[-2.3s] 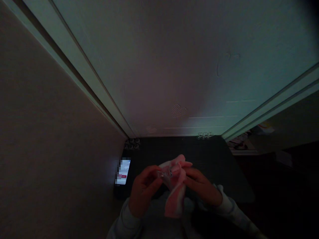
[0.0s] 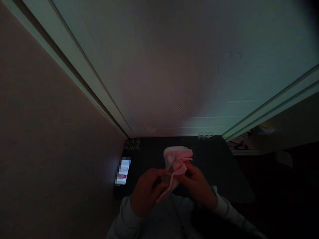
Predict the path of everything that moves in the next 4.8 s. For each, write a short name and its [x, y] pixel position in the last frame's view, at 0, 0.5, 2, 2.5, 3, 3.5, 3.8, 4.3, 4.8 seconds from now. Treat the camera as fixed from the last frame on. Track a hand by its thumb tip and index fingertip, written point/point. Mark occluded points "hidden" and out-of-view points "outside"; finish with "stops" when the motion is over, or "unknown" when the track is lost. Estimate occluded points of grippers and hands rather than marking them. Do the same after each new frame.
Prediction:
pink and white striped cloth: [176, 166] [178, 166] [179, 169] [183, 168] [180, 172] [180, 172] [181, 170] [185, 168] [182, 169]
left hand: [164, 182]/[168, 177] [166, 177]/[166, 186] [165, 180]/[169, 170] [157, 169]/[164, 182] [164, 175]/[166, 166] [166, 181]/[167, 170] [164, 175]/[165, 179] [159, 168]/[167, 178] [165, 182]/[167, 168]
right hand: [173, 176]/[172, 171] [175, 176]/[172, 171] [178, 175]/[177, 174] [177, 181]/[175, 181] [178, 174]/[177, 172] [179, 176]/[178, 176] [178, 179]/[176, 179] [178, 181]/[173, 182] [179, 176]/[176, 175]

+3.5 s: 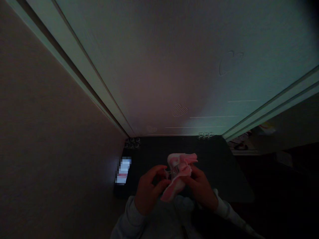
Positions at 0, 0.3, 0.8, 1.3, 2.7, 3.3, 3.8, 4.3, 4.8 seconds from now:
pink and white striped cloth: [180, 171] [182, 169] [185, 167] [182, 168] [183, 168] [182, 165] [181, 164] stops
left hand: [167, 180]/[167, 169] [165, 174]/[166, 178] [160, 167]/[168, 177] [166, 180]/[167, 167] [165, 173]/[167, 172] [169, 178]/[166, 168] [165, 177]/[165, 174] [165, 175]/[165, 165] [171, 178]/[170, 167]
right hand: [179, 175]/[178, 175] [178, 178]/[177, 178] [178, 180]/[174, 181] [180, 175]/[177, 174] [178, 179]/[175, 178] [179, 177]/[177, 175] [176, 179]/[175, 177] [176, 178]/[175, 174] [175, 173]/[177, 167]

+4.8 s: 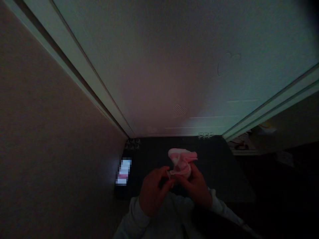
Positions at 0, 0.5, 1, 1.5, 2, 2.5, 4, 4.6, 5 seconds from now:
pink and white striped cloth: [182, 163] [182, 162] [184, 163] [180, 165] [179, 169] [177, 169] [175, 175] [175, 179] [175, 174]
left hand: [171, 179]/[170, 169] [175, 182]/[173, 175] [177, 182]/[173, 176] [171, 179]/[171, 171] [171, 181]/[171, 172] [168, 183]/[166, 183] [158, 168]/[160, 180] [161, 183]/[161, 171] [159, 170]/[159, 183]
right hand: [175, 175]/[177, 168] [176, 172]/[177, 165] [181, 172]/[178, 167] [183, 177]/[178, 171] [177, 176]/[177, 173] [175, 178]/[174, 177] [174, 181]/[172, 183] [173, 178]/[170, 175] [174, 178]/[171, 181]

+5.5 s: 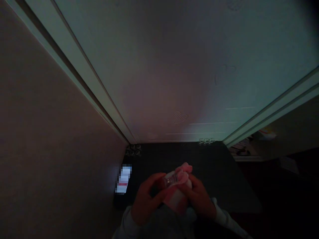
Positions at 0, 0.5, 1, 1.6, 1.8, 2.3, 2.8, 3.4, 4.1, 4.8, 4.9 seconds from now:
small clear stemmed glass: [170, 180] [169, 184] [169, 186] [172, 183] [170, 186] [169, 185] [172, 177] [170, 180] stops
pink and white striped cloth: [179, 187] [178, 183] [180, 182] [181, 185] [180, 181] [180, 180] [181, 183] [179, 182] [179, 188] [179, 185] [179, 183]
left hand: [167, 191]/[166, 176] [168, 191]/[167, 187] [159, 177]/[165, 197] [170, 192]/[169, 184] [170, 192]/[168, 186] [160, 176]/[167, 193] [168, 188]/[167, 175] [165, 183]/[166, 180] [166, 181]/[165, 194] [164, 180]/[164, 195] [164, 179]/[165, 192]
right hand: [177, 184]/[173, 180] [176, 187]/[173, 183] [177, 189]/[173, 190] [179, 186]/[175, 184] [178, 187]/[176, 187] [179, 189]/[175, 191] [178, 181]/[176, 175] [177, 184]/[175, 183] [176, 186]/[174, 180] [176, 188]/[174, 185] [176, 187]/[174, 185]

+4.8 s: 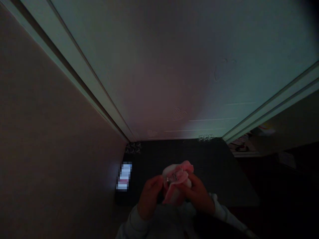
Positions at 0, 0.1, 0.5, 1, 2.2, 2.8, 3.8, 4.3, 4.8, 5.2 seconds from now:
left hand: [164, 177]/[164, 191] [164, 175]/[165, 188] [164, 177]/[165, 172] [163, 175]/[165, 173] [171, 183]/[171, 177] [169, 178]/[169, 186] [166, 176]/[166, 187] [165, 174]/[168, 186] [168, 184]/[170, 175] [171, 186]/[171, 176]
right hand: [175, 184]/[174, 181] [175, 183]/[174, 182] [176, 178]/[174, 171] [176, 177]/[174, 171] [178, 176]/[177, 175] [177, 179]/[176, 179] [175, 181]/[173, 179] [175, 180]/[173, 179] [177, 178]/[176, 174] [177, 179]/[175, 173]

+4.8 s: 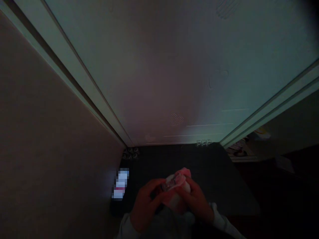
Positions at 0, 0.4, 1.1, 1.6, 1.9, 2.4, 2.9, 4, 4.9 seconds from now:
small clear stemmed glass: [168, 185] [169, 185] [171, 196] [173, 192] [173, 190] [173, 193] [171, 189] [173, 189] [173, 185]
pink and white striped cloth: [178, 188] [178, 188] [181, 187] [181, 188] [182, 185] [180, 184] [178, 174] [181, 184] [180, 183]
left hand: [166, 193]/[167, 183] [168, 195]/[168, 184] [167, 202]/[169, 200] [167, 195]/[166, 202] [171, 194]/[168, 200] [172, 199]/[169, 199] [171, 197]/[170, 194] [173, 198]/[173, 194] [171, 193]/[173, 188]
right hand: [175, 186]/[173, 182] [175, 187]/[172, 181] [179, 195]/[177, 203] [178, 194]/[175, 197] [178, 192]/[174, 189] [180, 192]/[179, 192] [179, 189]/[175, 185] [179, 189]/[175, 183] [176, 184]/[174, 177]

